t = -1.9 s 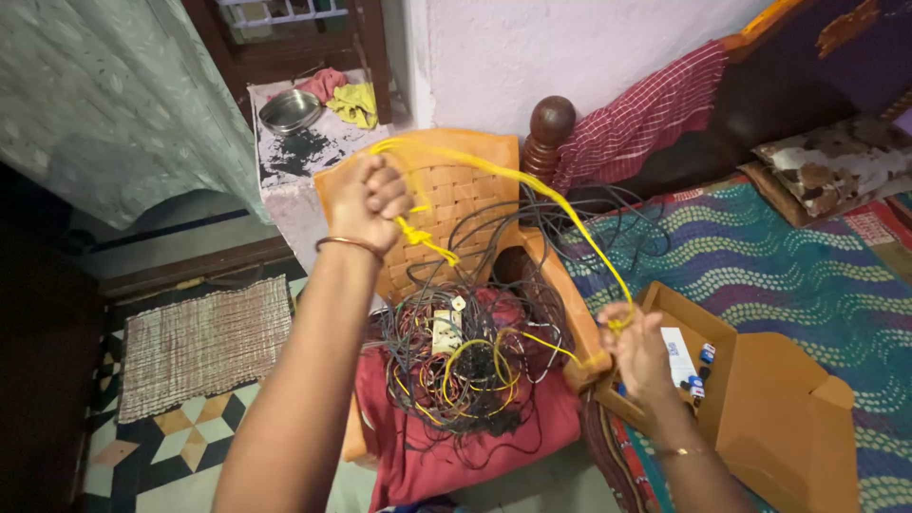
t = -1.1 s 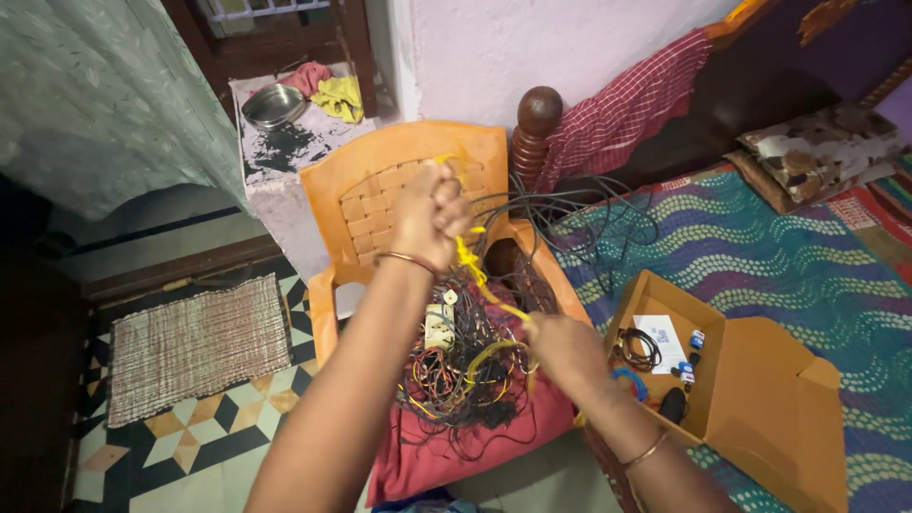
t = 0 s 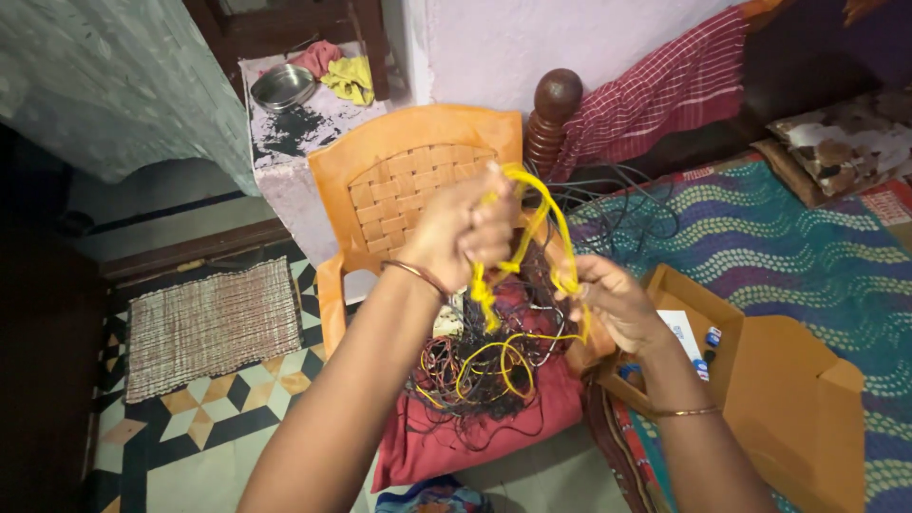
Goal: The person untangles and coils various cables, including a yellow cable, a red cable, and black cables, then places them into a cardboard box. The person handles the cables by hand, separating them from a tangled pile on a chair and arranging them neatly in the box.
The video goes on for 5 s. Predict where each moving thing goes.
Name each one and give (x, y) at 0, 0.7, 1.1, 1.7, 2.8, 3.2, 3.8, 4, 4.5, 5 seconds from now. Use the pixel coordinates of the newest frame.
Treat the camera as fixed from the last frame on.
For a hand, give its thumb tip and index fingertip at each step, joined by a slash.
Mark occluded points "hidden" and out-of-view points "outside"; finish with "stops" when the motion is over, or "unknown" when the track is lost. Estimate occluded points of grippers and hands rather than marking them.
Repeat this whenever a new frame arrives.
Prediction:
yellow cable: (530, 235) (466, 207) (548, 308) (549, 181) (489, 185) (550, 271) (535, 231) (530, 214) (475, 173) (498, 167)
left hand: (485, 162)/(490, 190) (508, 199)/(523, 215) (560, 230)/(558, 265) (516, 96)/(523, 129) (528, 184)/(535, 201) (563, 224)/(560, 250) (534, 160)/(532, 182) (515, 126)/(516, 153) (424, 100)/(432, 122) (426, 71)/(438, 97)
right hand: (582, 289)/(570, 274) (542, 317)/(533, 309) (580, 237)/(579, 233) (581, 118)/(581, 124) (535, 268)/(538, 269) (566, 237)/(568, 241) (546, 260)/(536, 254) (522, 274)/(520, 279) (725, 47)/(706, 48) (556, 306)/(548, 319)

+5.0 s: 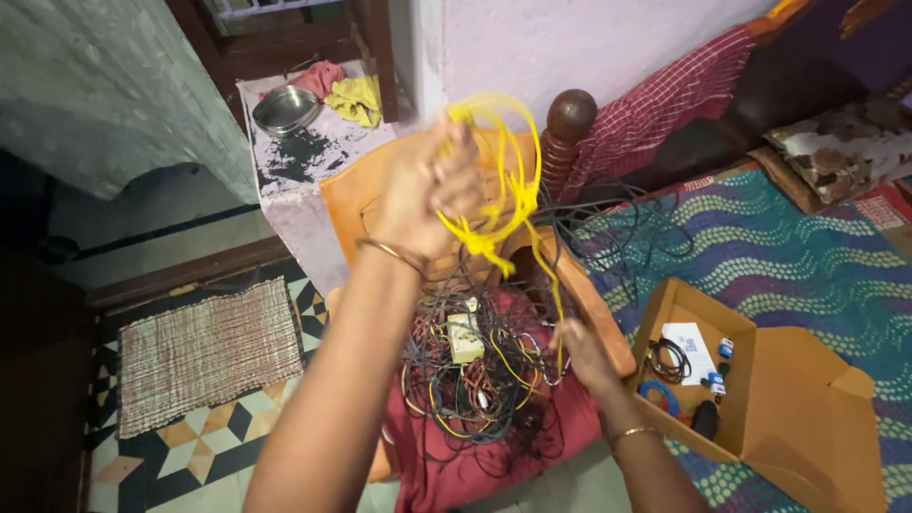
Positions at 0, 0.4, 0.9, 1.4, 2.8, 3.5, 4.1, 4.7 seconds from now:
yellow cable: (506, 197) (423, 198) (510, 230) (530, 216) (559, 294) (481, 198) (583, 302) (514, 193)
left hand: (439, 114)/(453, 139) (464, 164)/(470, 185) (543, 239)/(536, 255) (511, 147)/(507, 177) (561, 237)/(552, 253) (519, 170)/(519, 189) (610, 254)/(595, 276) (483, 121)/(488, 152)
right hand: (565, 329)/(557, 343) (540, 325)/(547, 338) (549, 235)/(539, 246) (512, 344)/(506, 349) (612, 267)/(609, 251) (584, 339)/(572, 344) (625, 289)/(621, 283) (718, 245)/(695, 262)

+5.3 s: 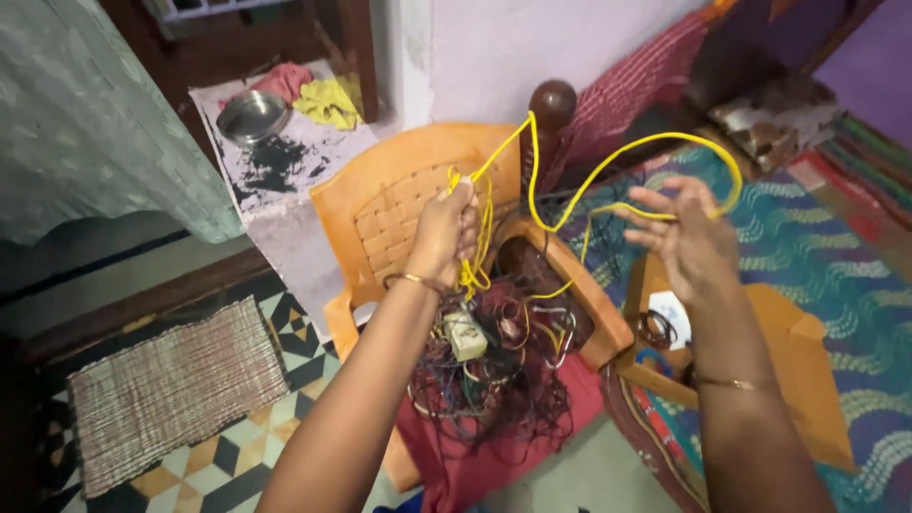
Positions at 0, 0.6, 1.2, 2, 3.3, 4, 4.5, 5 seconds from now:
yellow cable: (482, 228) (461, 232) (556, 260) (464, 236) (453, 198) (525, 292) (554, 245) (434, 210)
left hand: (466, 186)/(470, 211) (404, 179)/(413, 194) (516, 184)/(523, 205) (419, 161)/(432, 175) (372, 125)/(391, 146) (547, 258)/(557, 282) (533, 180)/(536, 209) (392, 134)/(412, 157)
right hand: (680, 196)/(656, 194) (671, 301)/(661, 307) (543, 320)/(548, 295) (560, 367)/(561, 371) (617, 329)/(605, 328) (554, 275)/(557, 279) (607, 280)/(591, 279) (740, 248)/(732, 256)

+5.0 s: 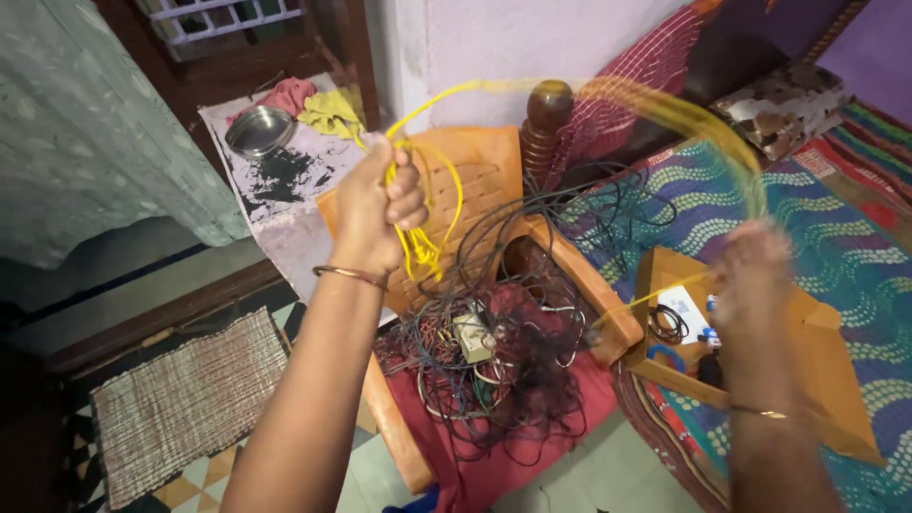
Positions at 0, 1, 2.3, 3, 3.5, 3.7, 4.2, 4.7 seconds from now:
yellow cable: (425, 214) (461, 273) (440, 245) (502, 242) (480, 264) (483, 263) (483, 261) (493, 221)
left hand: (376, 140)/(397, 162) (452, 217)/(459, 238) (481, 228)/(490, 240) (480, 197)/(480, 218) (471, 215)/(473, 236) (477, 220)/(478, 243) (516, 271)/(511, 270) (512, 254)/(510, 238)
right hand: (738, 238)/(729, 247) (625, 256)/(616, 262) (507, 339)/(504, 327) (568, 314)/(559, 326) (579, 282)/(545, 290) (566, 289)/(543, 307) (593, 219)/(579, 249) (584, 174)/(557, 194)

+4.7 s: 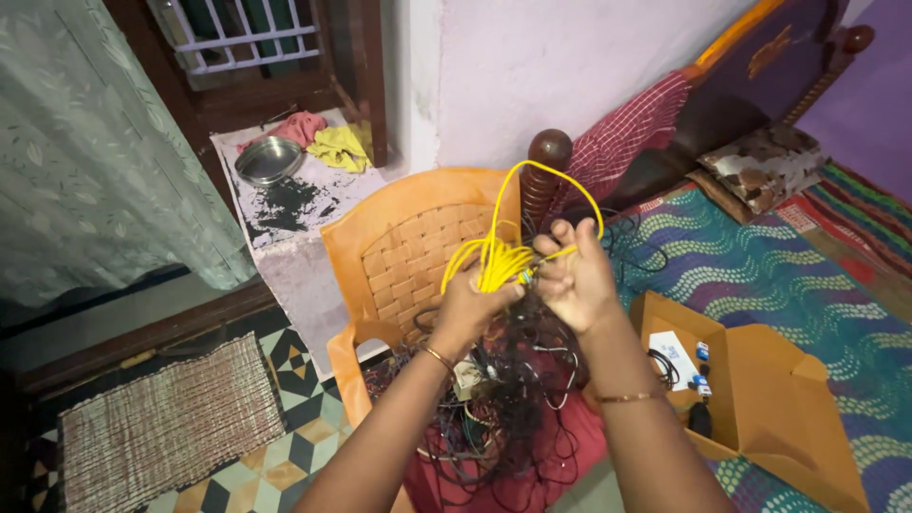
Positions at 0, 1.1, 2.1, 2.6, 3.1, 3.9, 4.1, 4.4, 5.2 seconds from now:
yellow cable: (499, 259) (484, 275) (488, 292) (502, 288) (466, 288) (460, 297) (456, 298) (471, 304) (527, 400)
left hand: (516, 291)/(514, 275) (491, 288)/(493, 283) (503, 310)/(496, 302) (520, 306)/(511, 298) (475, 268)/(473, 275) (432, 247)/(444, 268) (429, 237)/(445, 256) (521, 300)/(522, 315) (544, 401)/(529, 391)
right hand: (585, 220)/(561, 237) (550, 334)/(538, 325) (545, 329)/(535, 321) (561, 312)/(584, 285) (604, 312)/(590, 317) (613, 328)/(608, 330) (575, 394)/(581, 399) (510, 418)/(512, 413) (549, 344)/(540, 354)

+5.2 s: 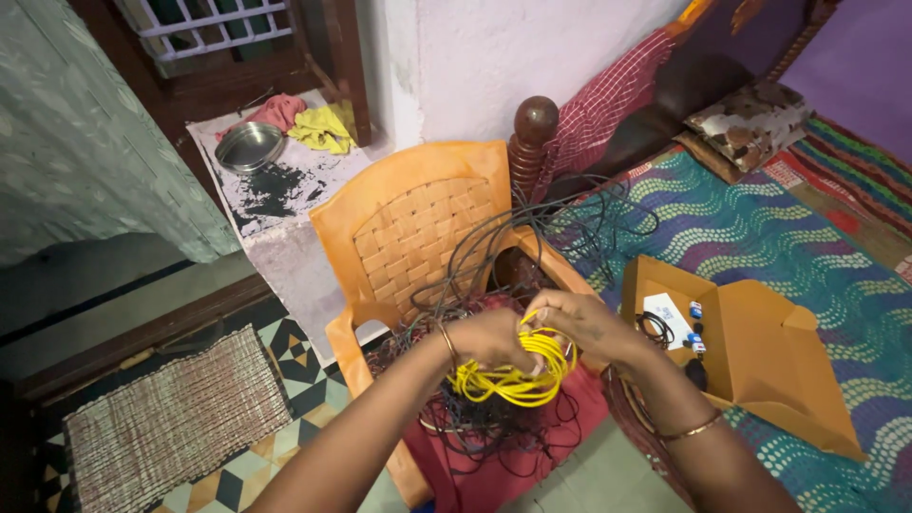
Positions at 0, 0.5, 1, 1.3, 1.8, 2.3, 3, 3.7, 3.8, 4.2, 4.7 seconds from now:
yellow cable: (520, 370) (555, 366) (531, 341) (535, 338) (569, 371) (566, 373) (538, 357) (581, 362) (594, 353) (645, 360) (683, 365)
left hand: (537, 371)/(522, 362) (558, 342)/(543, 318) (543, 311)/(530, 311) (558, 302)/(539, 312) (564, 337)/(563, 341) (577, 352)/(560, 325) (557, 297)/(536, 296) (598, 330)/(591, 300) (610, 322)/(599, 299) (642, 317)/(621, 318) (663, 336)/(650, 324)
right hand: (539, 314)/(530, 325) (566, 322)/(553, 336) (553, 348)/(556, 323) (562, 339)/(558, 344) (583, 315)/(582, 323) (568, 328)/(556, 343) (561, 327)/(561, 325) (596, 306)/(579, 321) (613, 308)/(593, 322) (662, 352)/(657, 346) (714, 363)/(707, 363)

